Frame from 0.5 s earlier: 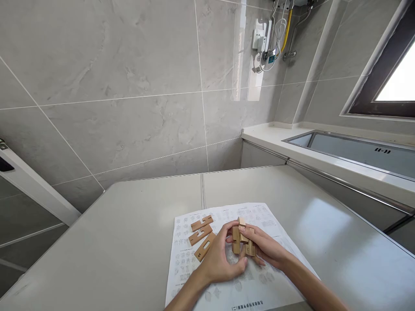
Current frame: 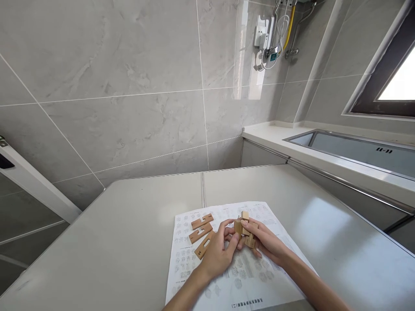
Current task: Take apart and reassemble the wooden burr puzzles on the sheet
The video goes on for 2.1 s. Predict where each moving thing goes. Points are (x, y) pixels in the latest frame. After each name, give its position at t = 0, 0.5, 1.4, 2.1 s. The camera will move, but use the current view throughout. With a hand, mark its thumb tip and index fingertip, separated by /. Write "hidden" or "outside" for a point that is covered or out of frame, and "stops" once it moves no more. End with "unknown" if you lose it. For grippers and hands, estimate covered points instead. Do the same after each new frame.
notched wooden puzzle piece: (238, 228) (227, 221) (219, 218) (226, 225)
left hand: (239, 234)/(239, 223) (229, 223)/(234, 229) (215, 214)/(225, 223) (223, 219)/(230, 226)
right hand: (241, 221)/(235, 227) (243, 221)/(245, 226) (244, 232)/(247, 217) (250, 234)/(242, 213)

